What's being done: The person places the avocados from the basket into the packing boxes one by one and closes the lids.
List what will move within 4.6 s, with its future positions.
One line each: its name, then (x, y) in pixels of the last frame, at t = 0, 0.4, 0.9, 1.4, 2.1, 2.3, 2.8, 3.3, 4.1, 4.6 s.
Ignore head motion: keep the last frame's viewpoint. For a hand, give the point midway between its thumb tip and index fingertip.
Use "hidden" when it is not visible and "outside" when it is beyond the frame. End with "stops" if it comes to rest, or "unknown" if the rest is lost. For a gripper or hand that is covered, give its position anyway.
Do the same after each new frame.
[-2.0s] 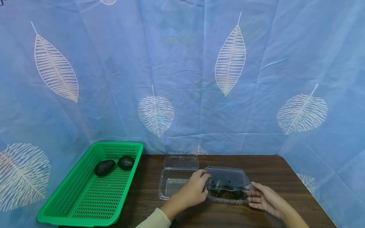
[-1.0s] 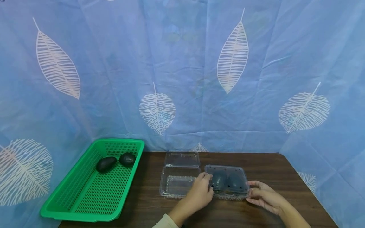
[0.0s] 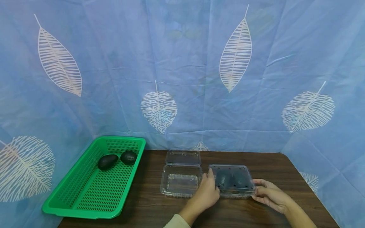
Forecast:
clear plastic clamshell box: (232, 181) (233, 181) (234, 180) (233, 180) (243, 170) (247, 170) (252, 169) stops
left hand: (219, 177) (219, 181) (218, 181) (219, 181) (229, 173) (234, 172) (240, 172) (235, 167) (216, 153) (195, 147)
right hand: (256, 186) (257, 185) (257, 185) (257, 186) (267, 177) (272, 176) (275, 174) (283, 168) (267, 159) (246, 164)

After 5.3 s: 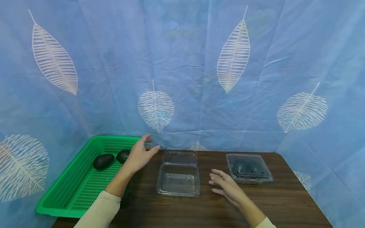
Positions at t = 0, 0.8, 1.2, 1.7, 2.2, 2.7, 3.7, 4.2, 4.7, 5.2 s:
dark avocado: (103, 161) (103, 161) (103, 161) (103, 161) (105, 160) (106, 159) (106, 157) (108, 154) (113, 152) (120, 146)
left hand: (159, 139) (128, 138) (114, 141) (109, 146) (112, 152) (112, 156) (111, 158) (113, 152) (118, 150) (126, 145)
right hand: (216, 173) (203, 179) (201, 181) stops

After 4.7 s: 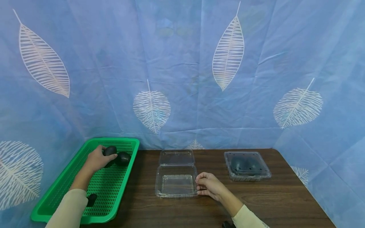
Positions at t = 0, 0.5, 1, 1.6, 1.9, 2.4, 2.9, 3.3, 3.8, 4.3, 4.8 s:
dark avocado: (109, 154) (116, 148) (130, 147) (150, 151) (164, 157) (176, 166) (184, 174) (186, 178) stops
left hand: (114, 152) (122, 146) (137, 145) (159, 150) (171, 155) (183, 163) (191, 173) (193, 176) (194, 176) (192, 175) (189, 171)

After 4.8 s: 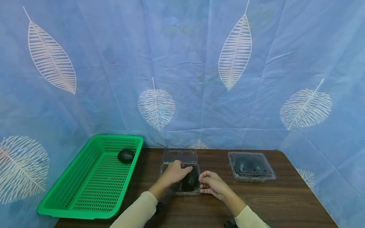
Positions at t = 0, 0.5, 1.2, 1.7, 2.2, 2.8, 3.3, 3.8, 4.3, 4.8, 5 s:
left hand: (192, 170) (183, 158) (164, 144) (143, 136) (126, 139) (123, 147) (129, 152) (128, 153) (134, 156) (130, 153) (127, 150)

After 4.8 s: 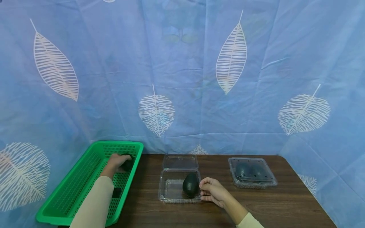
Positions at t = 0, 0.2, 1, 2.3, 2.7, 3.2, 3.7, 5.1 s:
dark avocado: (126, 163) (125, 161) (130, 152) (159, 163) (167, 171) (172, 178) (175, 183) (174, 185)
left hand: (130, 158) (127, 155) (134, 147) (165, 159) (174, 166) (179, 175) (182, 178) (175, 161)

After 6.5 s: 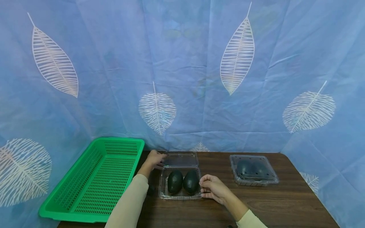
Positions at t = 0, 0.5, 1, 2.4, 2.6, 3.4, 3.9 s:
left hand: (168, 156) (168, 157) (169, 155) (168, 155) (169, 156) (171, 172) (168, 179)

